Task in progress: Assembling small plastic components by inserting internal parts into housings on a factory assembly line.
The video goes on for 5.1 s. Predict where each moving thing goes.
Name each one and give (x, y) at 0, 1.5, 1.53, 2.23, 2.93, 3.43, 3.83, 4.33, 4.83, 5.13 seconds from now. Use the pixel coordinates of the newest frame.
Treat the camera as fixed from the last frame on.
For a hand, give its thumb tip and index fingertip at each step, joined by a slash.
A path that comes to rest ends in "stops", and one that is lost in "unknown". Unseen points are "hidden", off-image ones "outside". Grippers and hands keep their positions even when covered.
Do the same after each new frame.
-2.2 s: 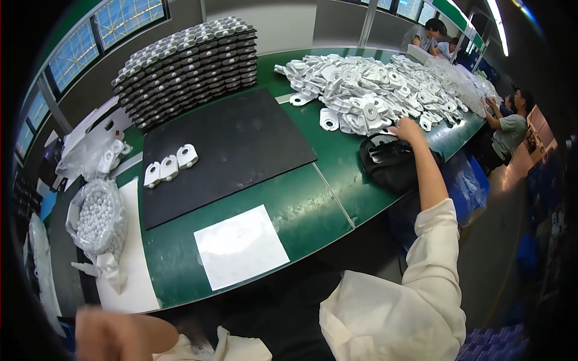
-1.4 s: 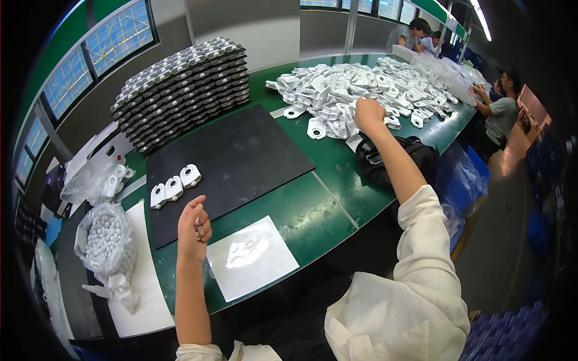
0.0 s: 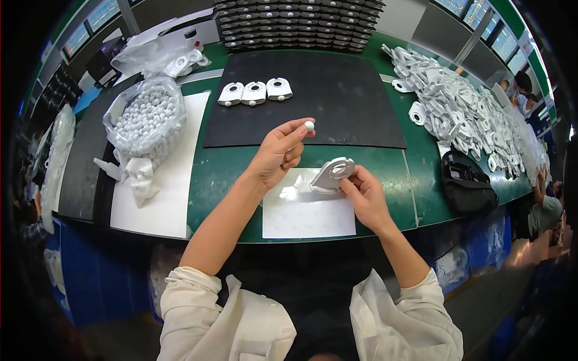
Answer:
white plastic housing with round hole: (331, 174) (360, 160) (360, 160) (355, 163) (306, 89) (300, 84) (298, 89) stops
white plastic housing with round hole: (417, 113) (417, 113) (417, 113) (417, 113) (417, 113) (417, 113) (417, 113) (417, 113) (416, 114) (420, 150)
small white plastic ball: (309, 125) (331, 162) (331, 162) (329, 177) hidden hidden hidden hidden hidden hidden
small white plastic ball: hidden hidden hidden hidden hidden hidden hidden (281, 138) (295, 119) (303, 123)
left hand: (304, 127)/(311, 123) (330, 170)/(327, 157) (331, 171)/(329, 158) (327, 182)/(320, 176) (256, 104)/(244, 86) (255, 102)/(245, 94) (248, 95)/(236, 86) (291, 122)/(291, 109) (286, 106)/(303, 119) (300, 119)/(305, 116)
right hand: (343, 181)/(339, 175) (360, 164)/(355, 157) (361, 163)/(355, 157) (353, 167)/(348, 161) (313, 86)/(314, 82) (283, 104)/(279, 90) (322, 88)/(323, 71) (417, 146)/(422, 132) (414, 131)/(418, 118) (419, 164)/(420, 161)

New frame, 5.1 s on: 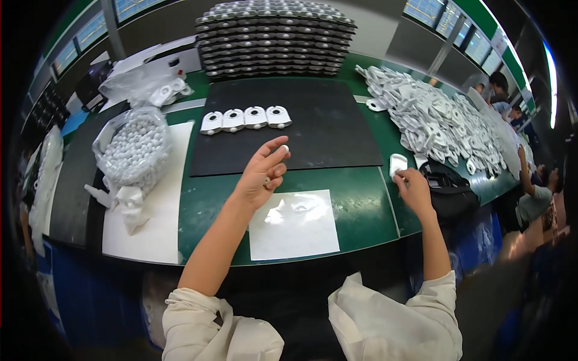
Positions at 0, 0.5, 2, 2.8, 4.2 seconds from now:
white plastic housing with round hole: (398, 165) (397, 194) (305, 204) (345, 178) (307, 115)
small white plastic ball: (284, 149) (294, 151) (297, 154) (317, 181) hidden
left hand: (281, 146)/(286, 142) (291, 152)/(295, 152) (293, 156)/(299, 148) (314, 186)/(317, 178) (255, 140)/(265, 142)
right hand: (398, 178)/(399, 176) (408, 200)/(397, 182) (318, 207)/(317, 199) (344, 183)/(338, 176) (313, 110)/(314, 108)

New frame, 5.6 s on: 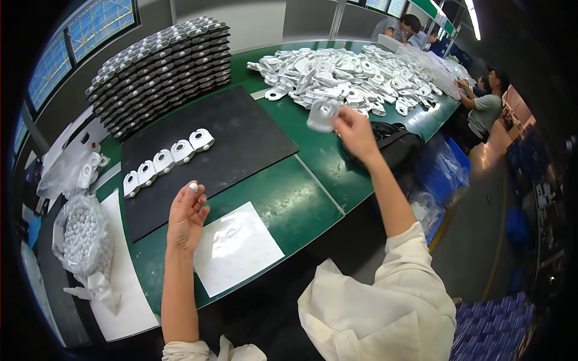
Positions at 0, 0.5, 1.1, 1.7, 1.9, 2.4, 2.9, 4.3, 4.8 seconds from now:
white plastic housing with round hole: (323, 116) (299, 165) (299, 161) (303, 156) (286, 175) (241, 212) (241, 218) (254, 175) (255, 177)
small white plastic ball: (193, 187) (196, 188) (187, 182) (197, 179) (198, 176) (198, 179) (201, 181) (226, 194) (228, 197)
left hand: (192, 186)/(196, 182) (194, 192)/(193, 183) (182, 186)/(188, 176) (194, 183)/(195, 173) (195, 180)/(199, 174) (195, 183)/(199, 175) (199, 185)/(202, 176) (225, 198)/(226, 190) (224, 199)/(228, 197)
right hand: (335, 119)/(334, 116) (306, 172)/(308, 167) (305, 168)/(305, 164) (311, 159)/(311, 156) (294, 183)/(291, 177) (247, 215)/(243, 208) (247, 218)/(244, 213) (252, 180)/(245, 176) (253, 181)/(247, 177)

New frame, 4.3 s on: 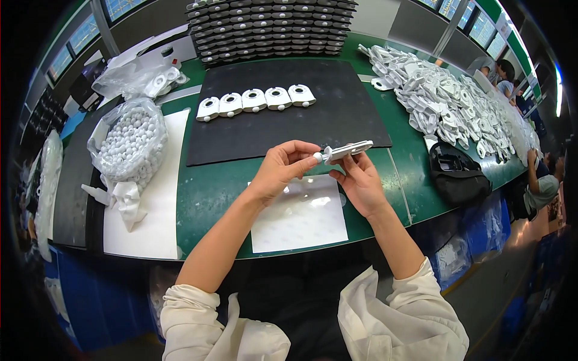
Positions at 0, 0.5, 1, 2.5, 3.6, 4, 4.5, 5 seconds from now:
white plastic housing with round hole: (348, 151) (348, 153) (331, 135) (324, 96) stops
white plastic housing with round hole: hidden hidden hidden (405, 99) (408, 163) (405, 158) (411, 130) (386, 88)
handful of small white plastic balls: hidden hidden hidden hidden hidden (156, 119) (263, 150) (256, 149)
left hand: (317, 160)/(319, 153) (315, 161)/(318, 160) (310, 156)/(298, 167) (284, 131)/(294, 147) (119, 120)/(114, 124) (155, 100)/(165, 100) (265, 127)/(275, 134) (248, 125)/(264, 132)
right hand: (348, 154)/(341, 147) (349, 156)/(344, 149) (335, 137)/(330, 129) (406, 104)/(405, 96) (424, 159)/(422, 153) (411, 158)/(413, 146) (413, 134)/(414, 130) (390, 85)/(380, 85)

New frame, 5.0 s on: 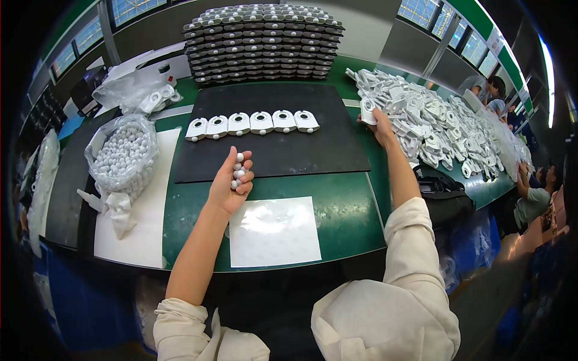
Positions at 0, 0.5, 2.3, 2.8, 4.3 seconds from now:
white plastic housing with round hole: (368, 111) (398, 228) (289, 206) (284, 213) (316, 120)
handful of small white plastic balls: (238, 171) (239, 174) (253, 181) (256, 185) (255, 191)
left hand: (231, 148)/(246, 155) (235, 149)/(251, 155) (262, 162)/(267, 152) (264, 162)/(273, 163) (266, 165)/(265, 176)
right hand: (372, 108)/(363, 109) (402, 217)/(393, 225) (301, 208)/(298, 205) (298, 211)/(297, 206) (328, 125)/(325, 120)

